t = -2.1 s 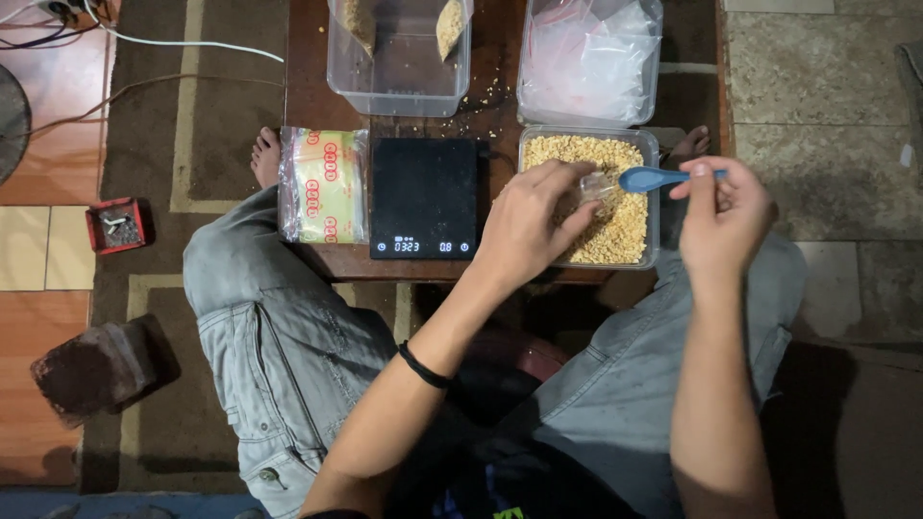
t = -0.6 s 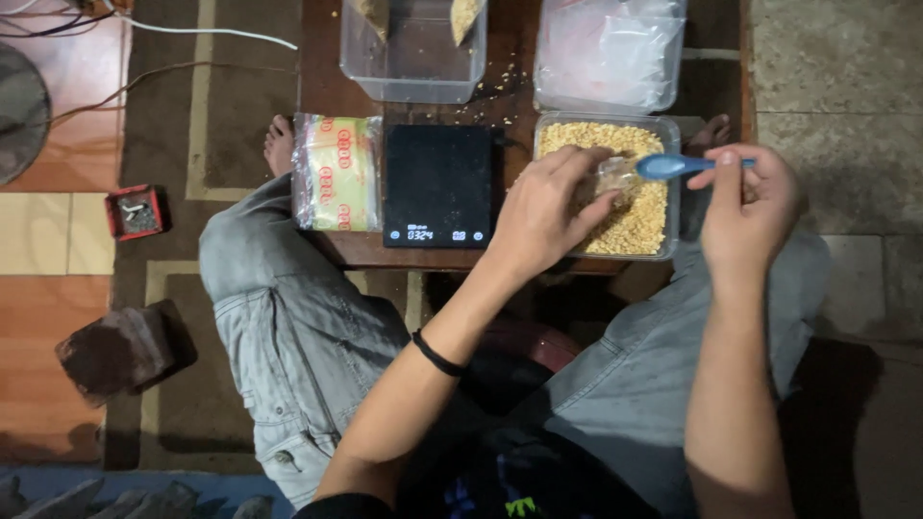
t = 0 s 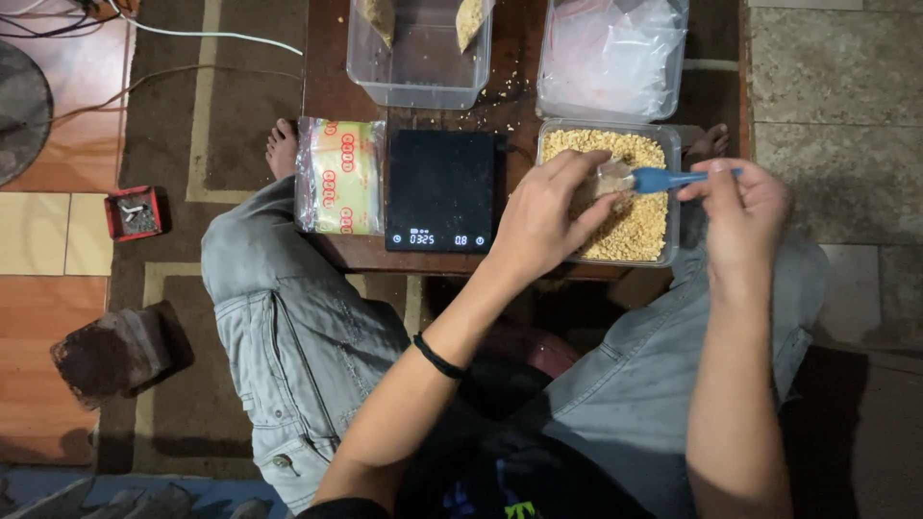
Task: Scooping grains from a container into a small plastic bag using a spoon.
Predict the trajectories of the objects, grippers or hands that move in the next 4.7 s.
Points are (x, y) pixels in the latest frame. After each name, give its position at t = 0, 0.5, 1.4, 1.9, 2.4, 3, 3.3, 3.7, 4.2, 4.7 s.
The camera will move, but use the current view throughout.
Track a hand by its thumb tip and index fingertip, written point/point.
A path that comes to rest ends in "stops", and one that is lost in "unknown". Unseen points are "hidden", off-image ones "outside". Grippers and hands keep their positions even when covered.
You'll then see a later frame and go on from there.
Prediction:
blue plastic spoon: (675, 179) (676, 170) (653, 183) (694, 171) (658, 177) (673, 175) (656, 182) (649, 189) (697, 172) (665, 177)
right hand: (713, 171)/(698, 168) (717, 169)/(710, 166) (674, 177)/(656, 179) (732, 168)/(718, 165) (685, 178)/(677, 173) (703, 177)/(693, 167) (684, 180)/(665, 180) (664, 184)/(645, 185) (734, 169)/(721, 168) (702, 179)/(700, 173)

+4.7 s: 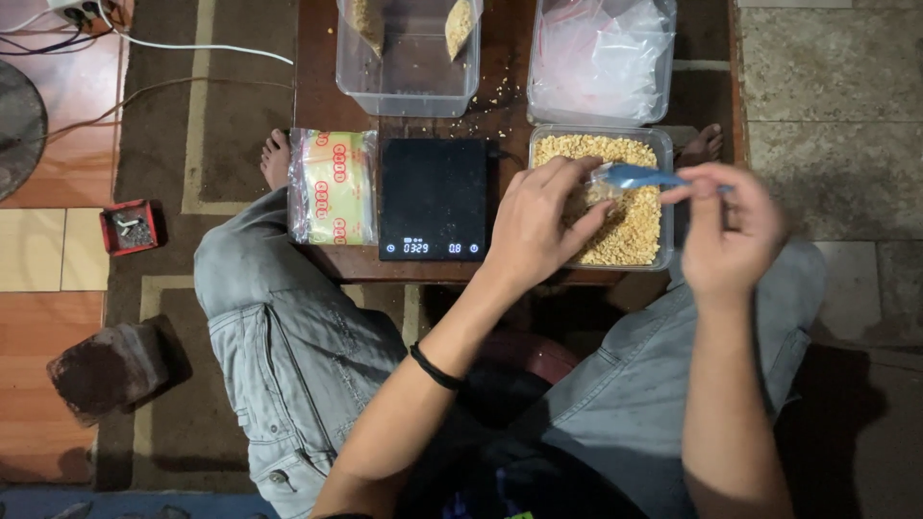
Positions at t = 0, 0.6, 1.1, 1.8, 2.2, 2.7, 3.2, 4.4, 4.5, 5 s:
blue plastic spoon: (658, 177) (640, 188) (681, 175) (661, 180) (645, 190) (689, 176) (662, 178) (668, 176) (675, 174) (676, 175)
right hand: (695, 179)/(692, 173) (663, 181)/(646, 183) (721, 173)/(709, 170) (689, 180)/(681, 170) (665, 182)/(647, 185) (724, 172)/(711, 170) (695, 177)/(694, 171) (699, 173)/(686, 167) (710, 171)/(698, 167) (711, 170)/(698, 168)

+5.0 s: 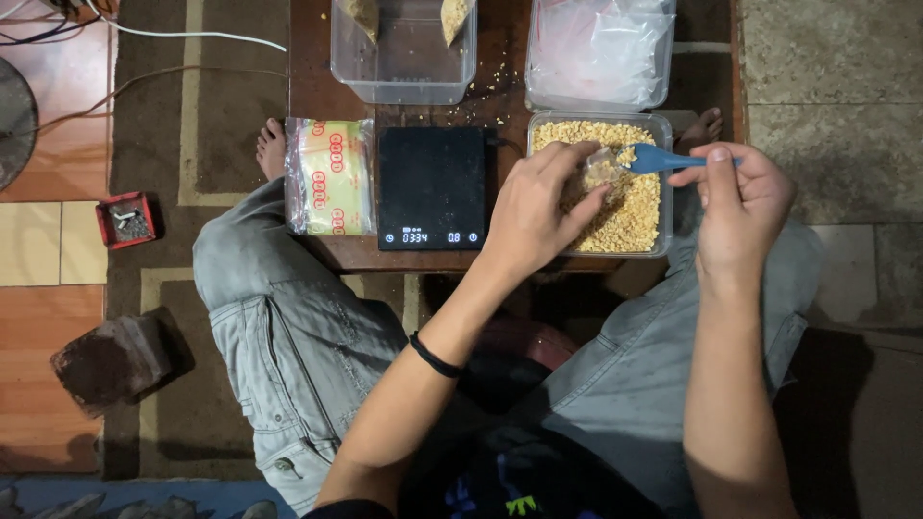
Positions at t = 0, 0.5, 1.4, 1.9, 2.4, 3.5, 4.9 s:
blue plastic spoon: (676, 160) (656, 164) (660, 170) (679, 159) (671, 158) (681, 155) (633, 163)
right hand: (712, 154)/(699, 152) (694, 164)/(692, 159) (694, 161)/(680, 159) (720, 154)/(709, 155) (712, 157)/(704, 155) (726, 151)/(715, 152) (602, 219)/(642, 139)

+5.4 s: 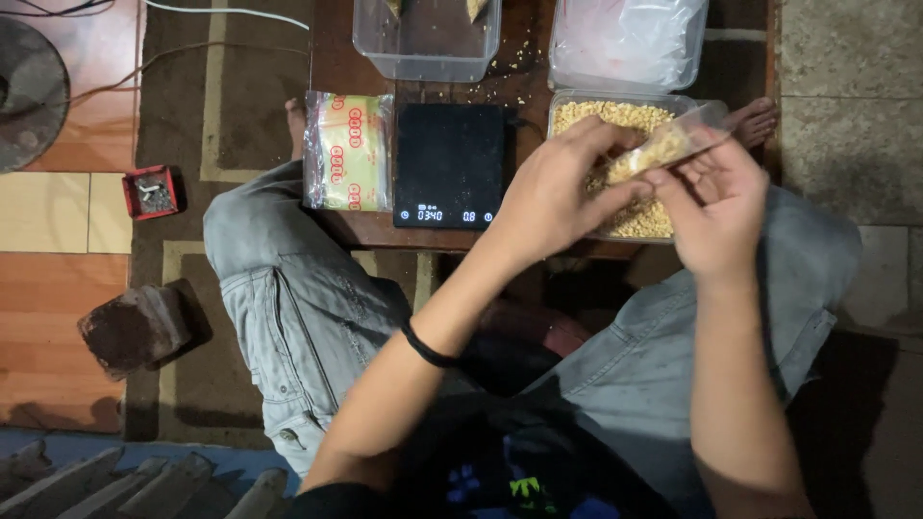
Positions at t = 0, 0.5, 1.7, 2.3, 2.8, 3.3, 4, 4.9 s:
small clear plastic bag: (659, 148) (636, 176) (620, 185) (627, 165) (635, 171) (635, 167) (668, 163) (671, 164)
left hand: (641, 192)/(630, 145) (631, 210)/(614, 178) (649, 204)/(631, 167) (634, 213)/(609, 170) (634, 212)/(605, 188) (626, 210)/(598, 190) (592, 179)/(586, 166) (590, 189)/(605, 126)
right hand: (655, 179)/(671, 132) (645, 182)/(650, 160) (639, 179)/(644, 175) (624, 181)/(636, 164) (629, 180)/(640, 160) (627, 173)/(633, 152) (667, 182)/(677, 137) (671, 181)/(679, 150)

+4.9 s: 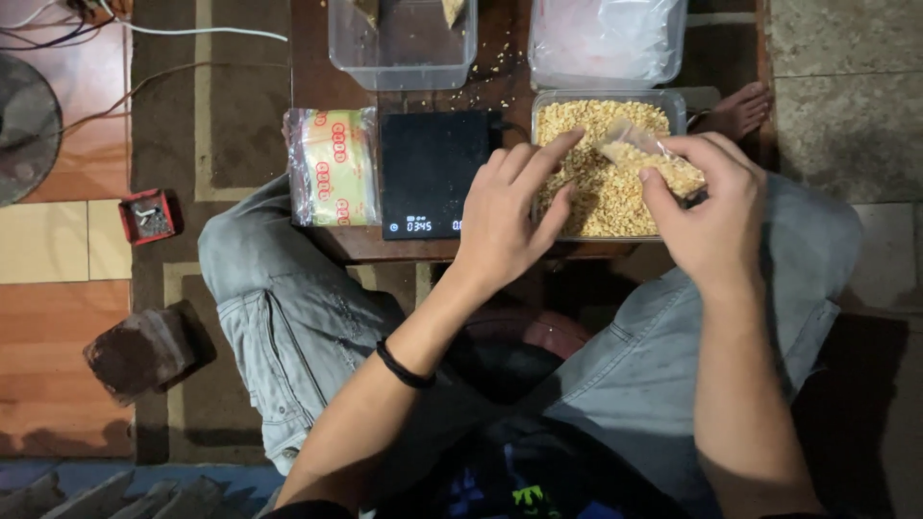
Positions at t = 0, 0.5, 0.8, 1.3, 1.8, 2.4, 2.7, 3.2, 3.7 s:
blue plastic spoon: (645, 145) (645, 145) (645, 145) (645, 145) (645, 145) (645, 145) (645, 145) (662, 151) (683, 146)
small clear plastic bag: (652, 160) (656, 161) (654, 163) (626, 152) (612, 170) (603, 178) (594, 188) (543, 133) outside
left hand: (569, 191)/(577, 128) (570, 191)/(565, 127) (572, 195)/(576, 148) (601, 178)/(596, 166) (593, 161)/(591, 155) (597, 183)/(591, 171) (612, 200)/(580, 190) (520, 95)/(523, 97) outside
right hand: (653, 177)/(659, 146) (658, 177)/(666, 152) (653, 180)/(661, 152) (611, 173)/(634, 136) (633, 149)/(621, 150) (614, 157)/(614, 145) (615, 170)/(617, 168) (696, 143)/(696, 132) (706, 150)/(699, 141)

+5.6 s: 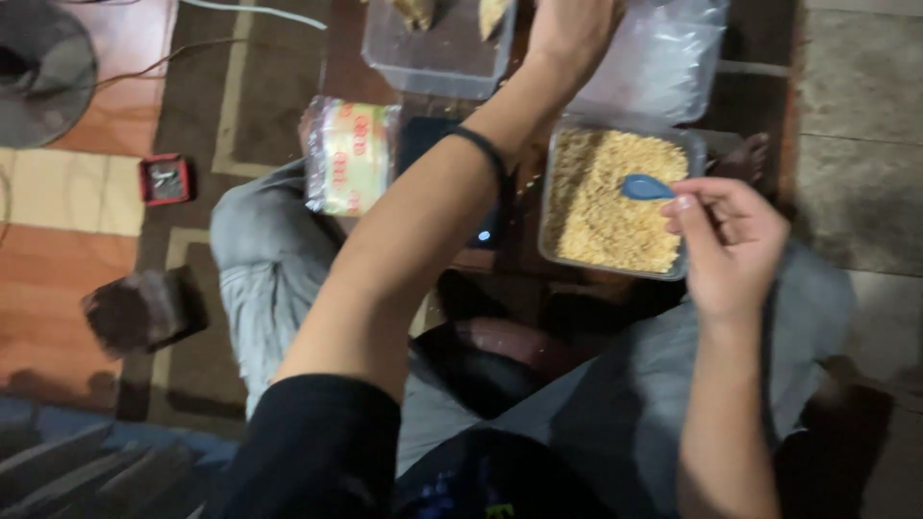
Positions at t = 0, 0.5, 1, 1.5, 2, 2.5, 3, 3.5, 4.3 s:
blue plastic spoon: (663, 189) (664, 190) (624, 219) stops
small clear plastic bag: hidden hidden (585, 265) (557, 244) (533, 261) (529, 305) (523, 284) (545, 264) (581, 219)
left hand: (562, 30)/(562, 15) (589, 25)/outside (564, 257)/(584, 195) (544, 262)/(539, 243) (511, 256)/(513, 247) (518, 266)/(520, 264) (509, 268)/(513, 263) (546, 300)/(532, 253) (535, 236)/(516, 230)
right hand: (683, 202)/(681, 188) (693, 197)/(689, 184) (610, 246)/(601, 235) (579, 244)/(575, 219) (538, 242)/(542, 210) (558, 272)/(529, 223) (541, 252)/(542, 244) (588, 239)/(593, 240) (636, 232)/(631, 237)

